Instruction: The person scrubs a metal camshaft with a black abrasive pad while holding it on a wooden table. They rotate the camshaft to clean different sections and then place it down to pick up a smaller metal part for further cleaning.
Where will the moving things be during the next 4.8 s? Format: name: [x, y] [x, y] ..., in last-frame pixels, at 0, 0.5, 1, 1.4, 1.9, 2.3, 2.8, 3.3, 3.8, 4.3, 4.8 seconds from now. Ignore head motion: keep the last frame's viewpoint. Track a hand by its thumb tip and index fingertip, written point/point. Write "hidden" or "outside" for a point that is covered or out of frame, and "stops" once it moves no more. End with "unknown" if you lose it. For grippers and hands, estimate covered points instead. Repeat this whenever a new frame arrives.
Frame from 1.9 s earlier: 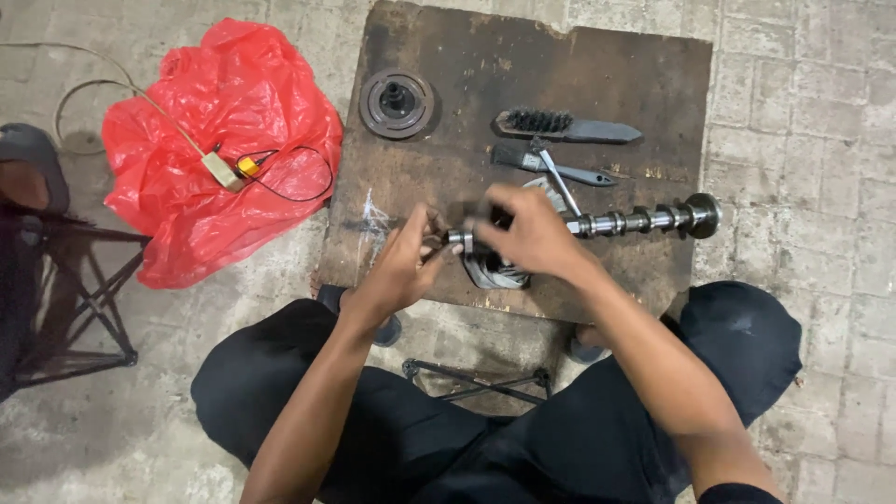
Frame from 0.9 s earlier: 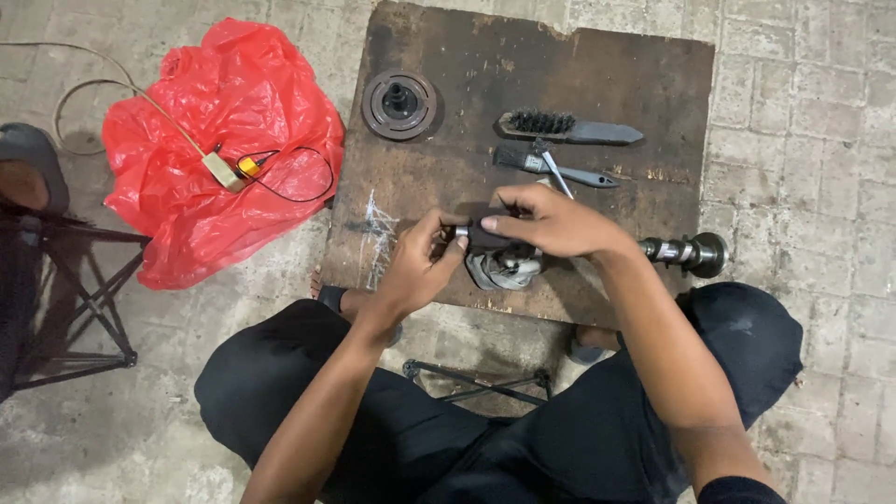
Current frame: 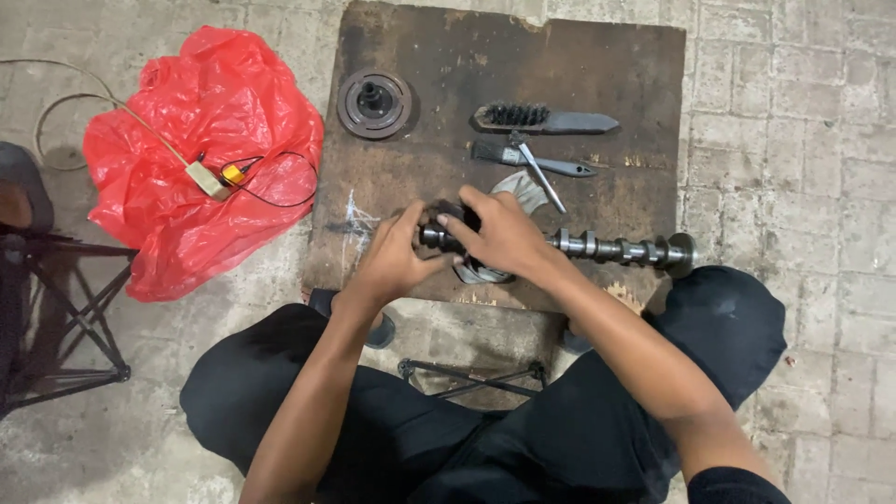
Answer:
metal camshaft: [557, 244] [532, 233] [514, 232] [495, 205] [421, 202] [406, 203] [455, 200] [458, 204] [457, 197] [450, 194] [449, 197]
black abrasive pad: [465, 220] [573, 177] [644, 229] [630, 224] [561, 248] [557, 232] [579, 233] [575, 229] [572, 224] [575, 234] [577, 232]
left hand: [452, 257]/[436, 225] [436, 233]/[428, 209] [418, 229]/[411, 196] [416, 189]/[392, 134] [313, 121]/[306, 110] [301, 135]/[287, 125] [376, 132]/[353, 124] [379, 149]/[357, 141] [568, 270]/[536, 225] [564, 270]/[530, 232] [562, 271]/[530, 234]
right hand: [445, 222]/[469, 229] [544, 178]/[561, 187] [624, 234]/[637, 239] [617, 225]/[623, 232] [548, 253]/[549, 256] [532, 236]/[538, 241] [559, 233]/[565, 243] [559, 229]/[567, 241] [562, 224]/[571, 235] [571, 233]/[581, 250] [568, 233]/[582, 245]

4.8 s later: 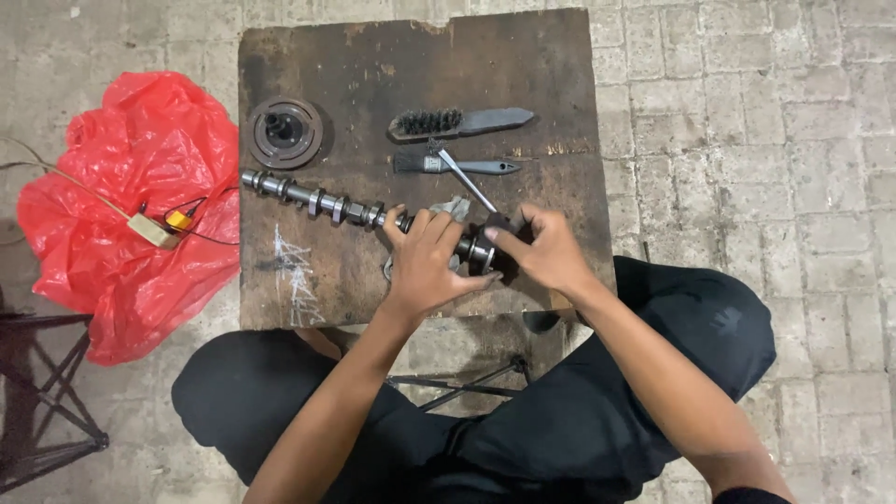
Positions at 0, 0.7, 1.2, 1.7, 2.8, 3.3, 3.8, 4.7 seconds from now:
black abrasive pad: [501, 231] [499, 250] [507, 232] [506, 236] [502, 238] [505, 232] stops
left hand: [497, 271]/[459, 239] [490, 268]/[461, 235] [496, 283]/[466, 238] [483, 279]/[466, 233] [480, 270]/[468, 219] stops
right hand: [492, 233]/[508, 244] [485, 266]/[499, 266] [495, 235]/[511, 251] [489, 247]/[508, 250] [487, 254]/[487, 231] [491, 247]/[491, 236] stops

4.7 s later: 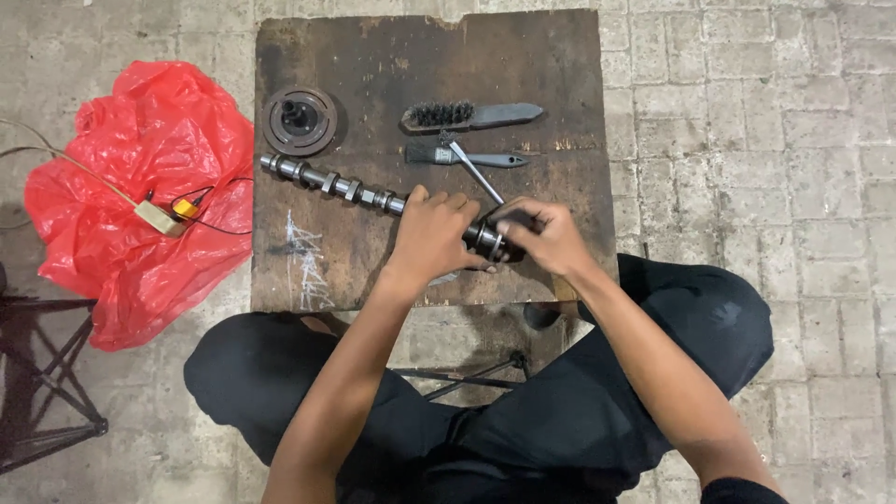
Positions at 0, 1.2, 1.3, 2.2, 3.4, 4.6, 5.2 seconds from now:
black abrasive pad: [517, 223] [501, 236] [507, 226] [499, 235] [524, 222] stops
left hand: [482, 262]/[474, 213] [483, 260]/[471, 216] [485, 260]/[471, 216] [486, 262]/[472, 215] [482, 255]/[475, 226] [495, 234]/[477, 223] [497, 235]/[477, 228]
right hand: [497, 233]/[495, 224] [482, 249]/[486, 222] [486, 235]/[489, 223] [481, 246]/[489, 225] [525, 213]/[525, 210] [503, 255]/[507, 222] [504, 225]/[500, 222]

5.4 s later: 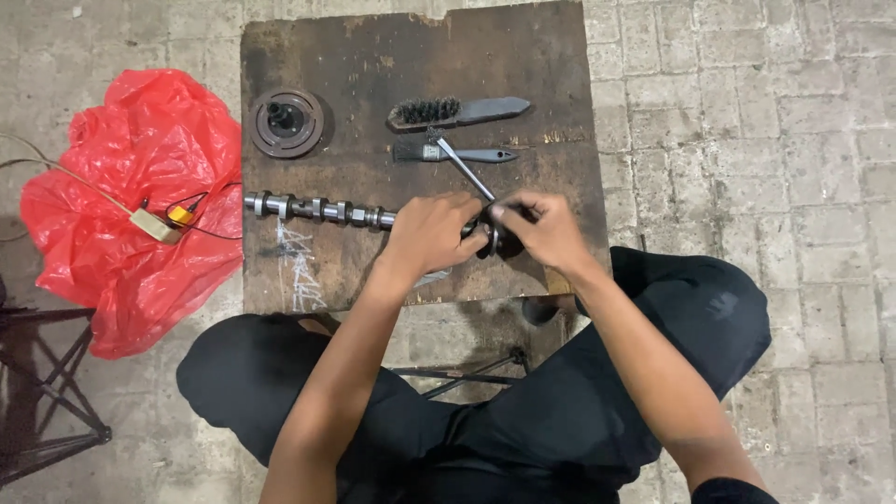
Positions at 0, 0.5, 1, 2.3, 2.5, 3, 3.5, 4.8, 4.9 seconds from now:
metal camshaft: [378, 221] [373, 217] [371, 217] [372, 206] [370, 205] [371, 204] [373, 205] [373, 195] [374, 195]
black abrasive pad: [515, 217] [513, 208] [526, 207] [506, 198] [500, 218] [501, 214] [513, 192] [529, 195] [520, 200]
left hand: [485, 233]/[469, 224] [483, 230]/[471, 222] [474, 252]/[480, 215] [484, 228]/[480, 209] [482, 227]/[485, 205] [483, 227]/[485, 208] [486, 224]/[486, 209] [485, 213]/[473, 197] [484, 222]/[474, 196]
right hand: [495, 219]/[491, 218] [499, 200]/[497, 207] [525, 201]/[528, 195] [492, 196]/[497, 198] [482, 230]/[494, 200] [482, 232]/[495, 199] [490, 185]/[498, 200] [524, 191]/[525, 200] [516, 195]/[518, 204]

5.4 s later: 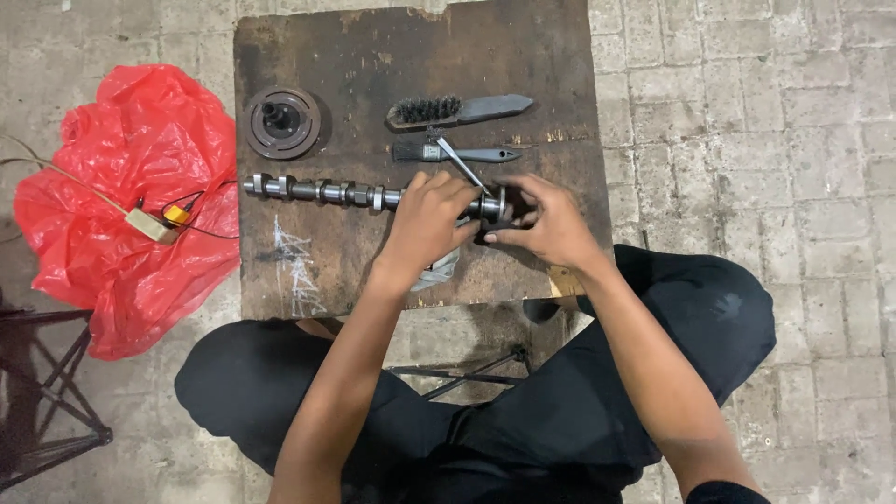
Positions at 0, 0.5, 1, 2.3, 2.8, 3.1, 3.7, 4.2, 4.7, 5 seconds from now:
black abrasive pad: [515, 207] [507, 211] [518, 204] [510, 192] [511, 191] [505, 205] [510, 206] [547, 188] [513, 206] [509, 212]
right hand: [488, 235]/[494, 180] [487, 223]/[490, 180] [503, 193]/[492, 187] [491, 186]/[497, 198] [514, 169]/[512, 197] [489, 220]/[484, 183] [491, 212]/[484, 193] [547, 168]/[539, 176] [488, 216]/[495, 178] [492, 222]/[493, 194]

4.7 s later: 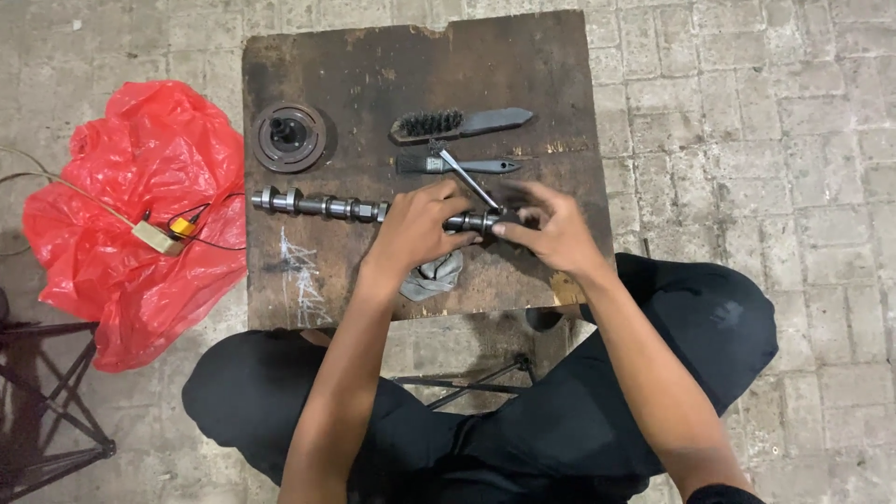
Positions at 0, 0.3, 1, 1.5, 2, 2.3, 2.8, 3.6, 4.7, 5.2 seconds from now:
right hand: [490, 226]/[496, 189] [494, 232]/[494, 204] [491, 237]/[491, 202] [504, 197]/[496, 210] [491, 235]/[492, 207] [499, 222]/[493, 216] [491, 238]/[490, 214] [502, 209]/[496, 212] [495, 220]/[488, 219] [496, 213]/[492, 219]

